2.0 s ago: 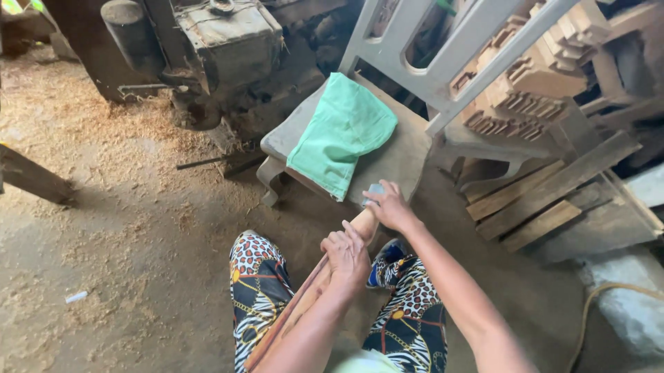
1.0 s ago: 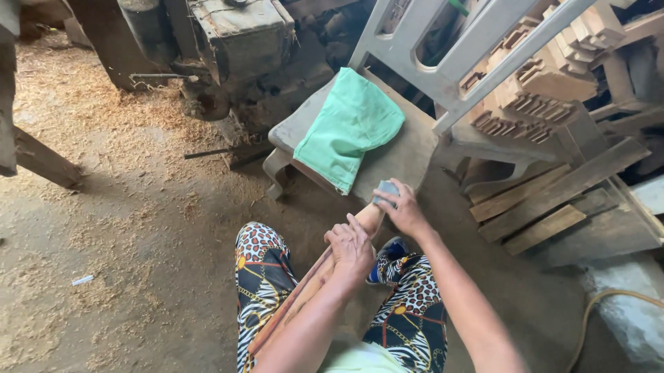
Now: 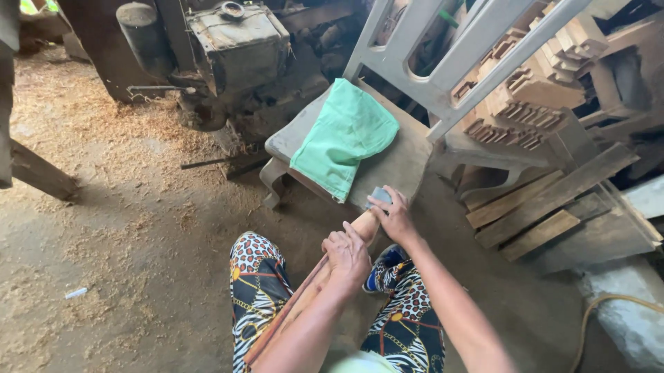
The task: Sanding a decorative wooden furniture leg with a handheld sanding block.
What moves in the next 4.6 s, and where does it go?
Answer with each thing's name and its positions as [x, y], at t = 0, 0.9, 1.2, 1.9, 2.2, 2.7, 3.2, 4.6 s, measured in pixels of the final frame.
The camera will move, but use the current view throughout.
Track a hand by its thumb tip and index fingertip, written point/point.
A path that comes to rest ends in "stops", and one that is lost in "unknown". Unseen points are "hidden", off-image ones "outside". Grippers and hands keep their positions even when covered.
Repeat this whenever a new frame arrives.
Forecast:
turned wooden furniture leg: [327, 269] [342, 269] [320, 261] [321, 262] [319, 264] [322, 266] [327, 261] [379, 262]
gray sanding block: [380, 198] [420, 193] [400, 199] [394, 200] [392, 201] [394, 196] [407, 190] [388, 177]
left hand: [366, 255]/[344, 225] [367, 252]/[354, 247] [361, 256]/[337, 235] [360, 258]/[341, 230] [358, 250]/[342, 230] [357, 245]/[344, 229] [357, 238]/[346, 228] [347, 108]/[296, 83]
right hand: [372, 207]/[367, 197] [426, 189]/[425, 181] [395, 204]/[401, 192] [386, 210]/[386, 197] [381, 210]/[381, 199] [382, 202]/[391, 187] [399, 191]/[401, 182] [409, 174]/[387, 167]

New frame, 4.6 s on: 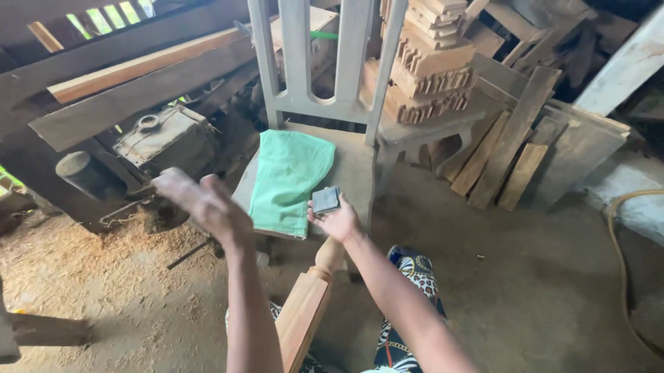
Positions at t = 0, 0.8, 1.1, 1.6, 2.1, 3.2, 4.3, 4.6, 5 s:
turned wooden furniture leg: [310, 291] [310, 277] [306, 282] [308, 284] [298, 305] [422, 202] [314, 186] [325, 182] [332, 175]
gray sanding block: [326, 199] [272, 238] [278, 240] [273, 241] [272, 241] [246, 287] [286, 307] [282, 316] [286, 307]
left hand: [216, 173]/[163, 174] [270, 235]/[274, 237] [277, 238]/[280, 239] [277, 241]/[277, 240] [276, 243]/[274, 240] [238, 281]/[242, 280] [284, 303]/[280, 284] [281, 310]/[276, 294] [281, 303]/[283, 283]
right hand: [343, 188]/[320, 191] [314, 264]/[307, 257] [316, 250]/[329, 224] [321, 269]/[308, 268] [318, 268]/[304, 266] [415, 189]/[435, 179] [336, 174]/[344, 157] [345, 174]/[347, 165] [346, 166]/[350, 160]

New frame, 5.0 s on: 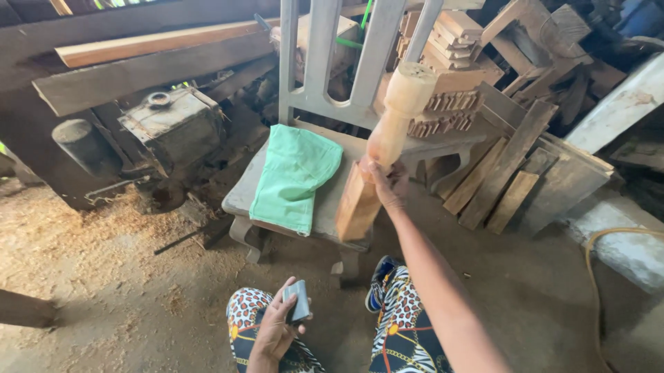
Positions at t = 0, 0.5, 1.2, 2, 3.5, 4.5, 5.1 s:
turned wooden furniture leg: [371, 169] [379, 233] [373, 257] [376, 251] stops
gray sanding block: [297, 301] [305, 309] [315, 284] [353, 236] [358, 235] [352, 230] [350, 234]
left hand: [294, 296]/[293, 278] [305, 303]/[309, 292] [320, 281]/[303, 260] [359, 251]/[360, 232] [372, 244]/[372, 232] [361, 243]/[361, 242] [365, 250]/[362, 234]
right hand: [372, 166]/[376, 161] [355, 221]/[364, 223] [358, 264]/[360, 232] [360, 253]/[363, 242] [380, 229]/[379, 245] stops

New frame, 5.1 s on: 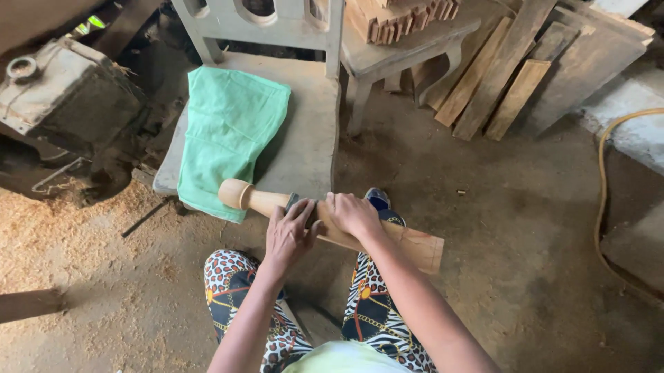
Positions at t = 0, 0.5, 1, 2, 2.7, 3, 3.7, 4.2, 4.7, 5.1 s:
gray sanding block: [299, 207] [300, 203] [304, 208] [303, 216] [306, 215] [306, 215] [307, 210] [307, 215] [305, 229] [304, 232]
left hand: [320, 224]/[314, 204] [320, 212]/[315, 206] [324, 222]/[321, 203] [322, 231]/[322, 213] [327, 230]/[326, 211] [322, 238]/[322, 220] [330, 228]/[325, 206] [326, 233]/[324, 210] [324, 247]/[321, 225] [324, 248]/[320, 227]
right hand: [331, 195]/[339, 215] [327, 202]/[336, 215] [324, 214]/[338, 205] [350, 243]/[350, 213] [348, 239]/[345, 216] [338, 248]/[347, 217] [347, 239]/[345, 217] [345, 240]/[345, 216] [341, 244]/[346, 214] [339, 245]/[345, 215]

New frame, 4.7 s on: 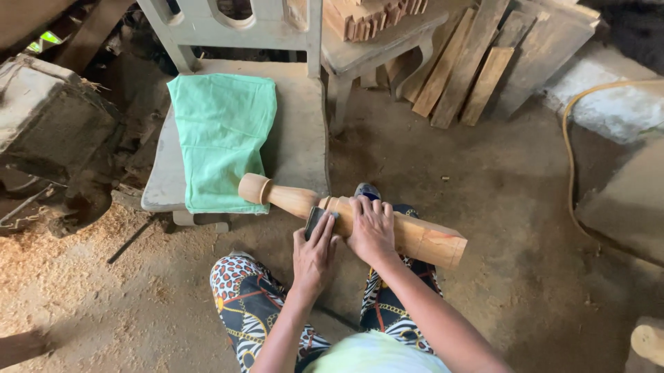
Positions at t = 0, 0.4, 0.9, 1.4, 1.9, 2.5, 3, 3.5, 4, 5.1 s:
gray sanding block: [319, 223] [317, 226] [317, 231] [315, 225] [315, 206] [311, 216] [311, 218] [312, 216] [314, 213] [315, 204]
left hand: [339, 238]/[334, 217] [339, 239]/[333, 219] [338, 243]/[333, 225] [338, 235]/[330, 217] [336, 217]/[330, 199] [334, 231]/[332, 210] [333, 233]/[329, 213] [335, 231]/[329, 211] [336, 229]/[331, 207] [335, 216]/[329, 201]

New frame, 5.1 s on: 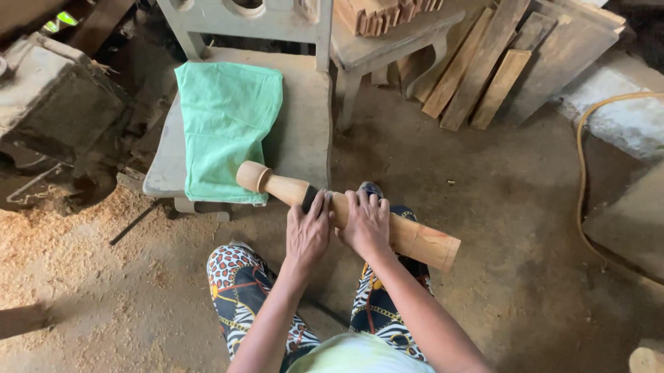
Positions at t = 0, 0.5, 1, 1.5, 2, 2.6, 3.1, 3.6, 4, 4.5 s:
gray sanding block: [313, 200] [305, 204] [301, 215] [301, 215] [306, 218] [318, 199] [313, 213] [314, 208] [317, 202] [291, 226]
left hand: [333, 213]/[328, 198] [324, 219]/[321, 202] [320, 231]/[317, 214] [323, 227]/[319, 209] [325, 231]/[325, 215] [337, 212]/[334, 192] [333, 226]/[329, 207] [333, 220]/[331, 201] [334, 214]/[334, 194] [309, 235]/[304, 219]
right hand: [341, 232]/[350, 200] [338, 234]/[348, 204] [337, 233]/[347, 205] [344, 230]/[349, 205] [345, 228]/[348, 200] [342, 222]/[354, 195] [339, 223]/[355, 193] [339, 225]/[354, 193] [341, 222]/[355, 193] [341, 196]/[353, 194]

